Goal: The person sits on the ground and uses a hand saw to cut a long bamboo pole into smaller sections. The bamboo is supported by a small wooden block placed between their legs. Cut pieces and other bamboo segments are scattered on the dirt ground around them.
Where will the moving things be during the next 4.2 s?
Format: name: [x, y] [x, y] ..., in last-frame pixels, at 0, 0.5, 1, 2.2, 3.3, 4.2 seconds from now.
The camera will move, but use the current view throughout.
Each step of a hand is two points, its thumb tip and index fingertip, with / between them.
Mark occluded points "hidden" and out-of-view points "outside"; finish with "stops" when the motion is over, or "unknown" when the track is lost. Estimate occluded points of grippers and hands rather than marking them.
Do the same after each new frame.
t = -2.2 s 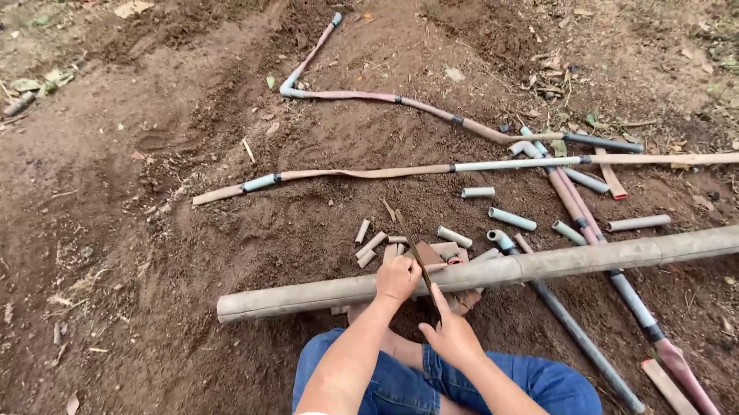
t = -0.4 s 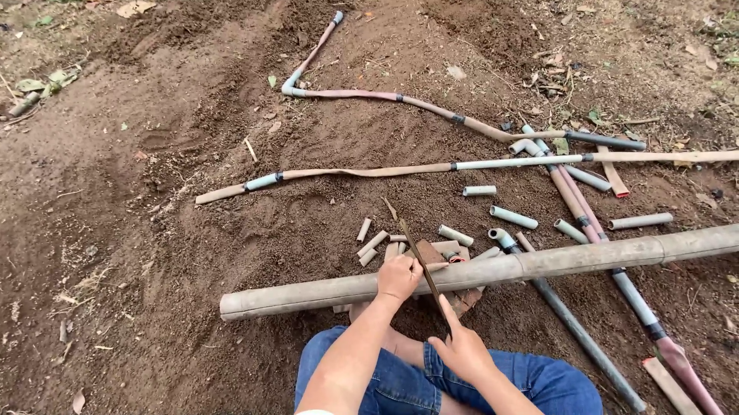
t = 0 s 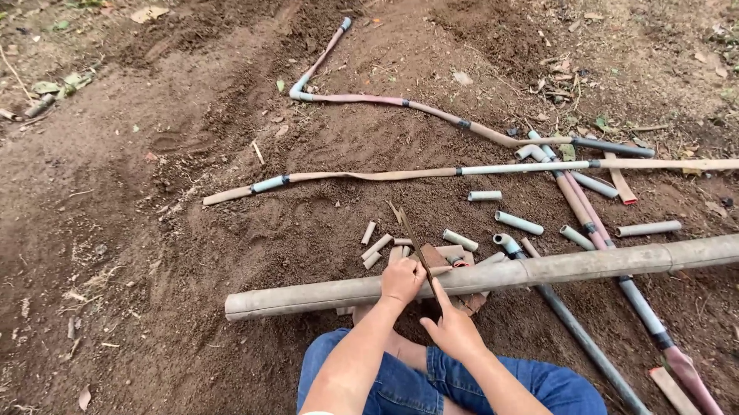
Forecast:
rusty hand saw blade: [421, 259] [420, 256] [422, 258] [424, 259] [426, 262] [442, 290]
right hand: [427, 324]/[437, 277] [426, 318]/[437, 273] [427, 322]/[439, 276] [429, 324]/[441, 278] [432, 327]/[443, 282] [446, 362]/[461, 316]

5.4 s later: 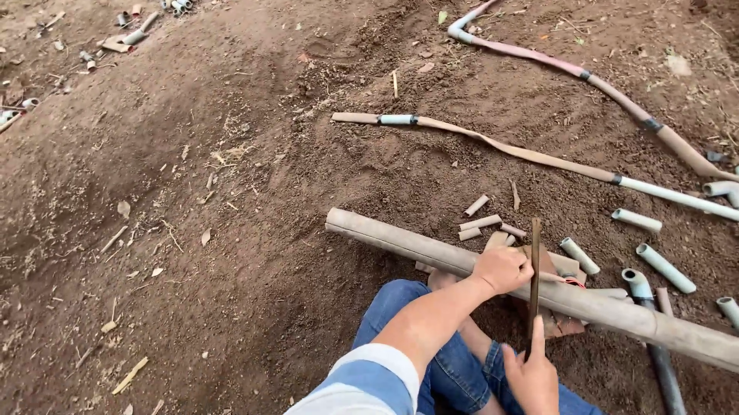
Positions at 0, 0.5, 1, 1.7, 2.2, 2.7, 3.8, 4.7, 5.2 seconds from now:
rusty hand saw blade: [535, 282] [536, 289] [527, 288] [527, 287] [528, 295] [528, 291] [522, 296] [523, 267] [523, 274]
short pinkish hose piece: [550, 278] [550, 281] [541, 282] [540, 280] [544, 284] [543, 287] [536, 291] stops
left hand: [526, 260]/[517, 269] [528, 262]/[518, 269] [519, 262]/[510, 271] [519, 263]/[510, 270] [520, 266]/[511, 274] [520, 266]/[512, 274] [515, 271]/[506, 278] stops
right hand: [507, 352]/[543, 321] [507, 359]/[546, 329] [498, 356]/[533, 327] [498, 355]/[535, 324] [500, 366]/[540, 336] [499, 362]/[537, 331] [492, 363]/[529, 333] [496, 329]/[530, 294] [497, 339]/[531, 304]

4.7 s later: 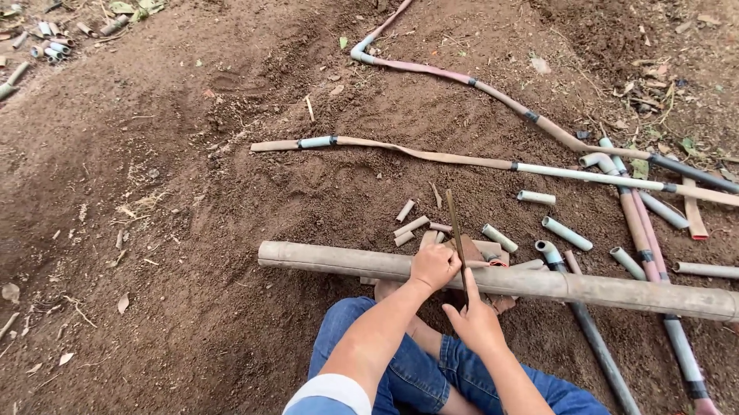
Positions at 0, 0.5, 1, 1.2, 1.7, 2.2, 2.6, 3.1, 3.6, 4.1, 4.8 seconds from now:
rusty hand saw blade: [460, 247] [461, 253] [462, 263] [453, 265] [450, 261] [455, 275] [452, 281] [448, 259] [459, 280] [463, 270] [462, 276]
short pinkish hose piece: [475, 264] [475, 265] [473, 265] [463, 263] [459, 266] [462, 260] [461, 262] [450, 252] [471, 263] stops
left hand: [454, 253]/[448, 262] [454, 254]/[449, 261] [452, 254]/[448, 261] [441, 256]/[438, 261] [438, 256]/[433, 260] [444, 255]/[440, 261] [438, 256]/[435, 260] [432, 242]/[425, 247] [448, 251]/[444, 255] stops
right hand: [449, 310]/[471, 269] [452, 319]/[474, 278] [453, 332]/[474, 291] [436, 318]/[461, 279] [434, 313]/[456, 274] [444, 341]/[467, 298] [439, 354]/[462, 311] [432, 333]/[458, 294] [442, 351]/[468, 312] [445, 340]/[474, 301] [447, 343]/[473, 304]

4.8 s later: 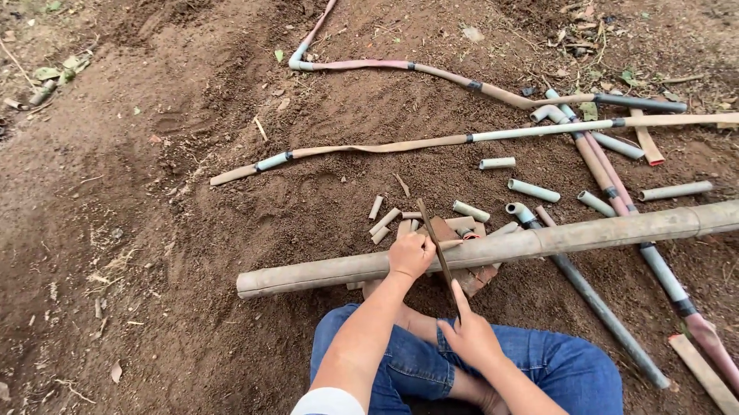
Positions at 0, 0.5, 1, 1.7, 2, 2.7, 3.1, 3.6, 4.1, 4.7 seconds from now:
rusty hand saw blade: [441, 257] [443, 260] [442, 262] [435, 257] [433, 250] [440, 267] [435, 255] [430, 241] [426, 235] [426, 237]
right hand: [442, 326]/[459, 281] [444, 332]/[461, 287] [445, 333]/[460, 287] [444, 325]/[455, 280] [437, 321]/[451, 276] [447, 341]/[461, 296] [439, 324]/[453, 278] [433, 308]/[446, 262] [429, 301]/[443, 254] [431, 302]/[444, 255]

